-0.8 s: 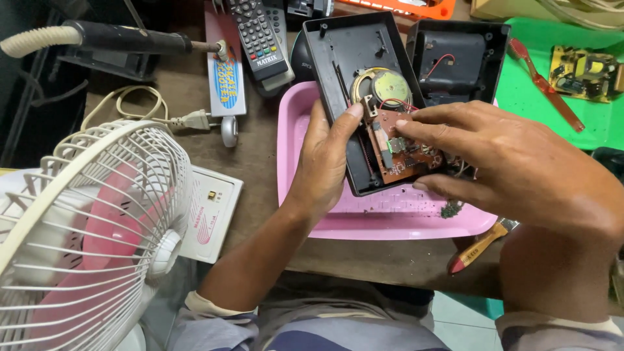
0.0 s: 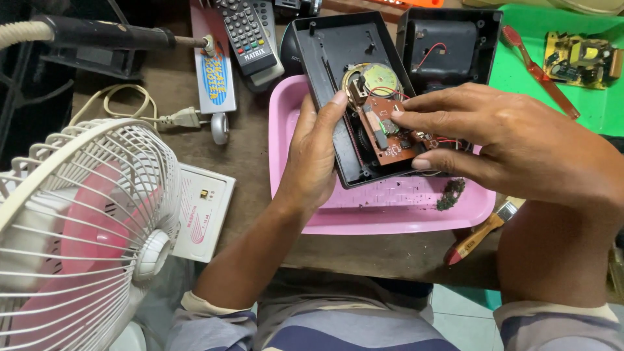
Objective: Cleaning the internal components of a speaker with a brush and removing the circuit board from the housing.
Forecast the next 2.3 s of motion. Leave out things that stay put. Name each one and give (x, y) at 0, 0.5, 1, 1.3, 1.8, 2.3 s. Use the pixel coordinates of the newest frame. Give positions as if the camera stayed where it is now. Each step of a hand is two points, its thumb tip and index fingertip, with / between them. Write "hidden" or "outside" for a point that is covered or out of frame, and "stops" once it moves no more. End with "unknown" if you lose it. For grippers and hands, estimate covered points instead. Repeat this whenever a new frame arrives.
brown circuit board: (400, 128) (398, 124) (399, 121) (401, 118) (398, 107) (397, 107)
right hand: (425, 166)/(393, 119) (432, 159)/(395, 114) (435, 154)/(398, 111) (435, 146)/(401, 110) (448, 128)/(410, 98) (450, 128)/(411, 99)

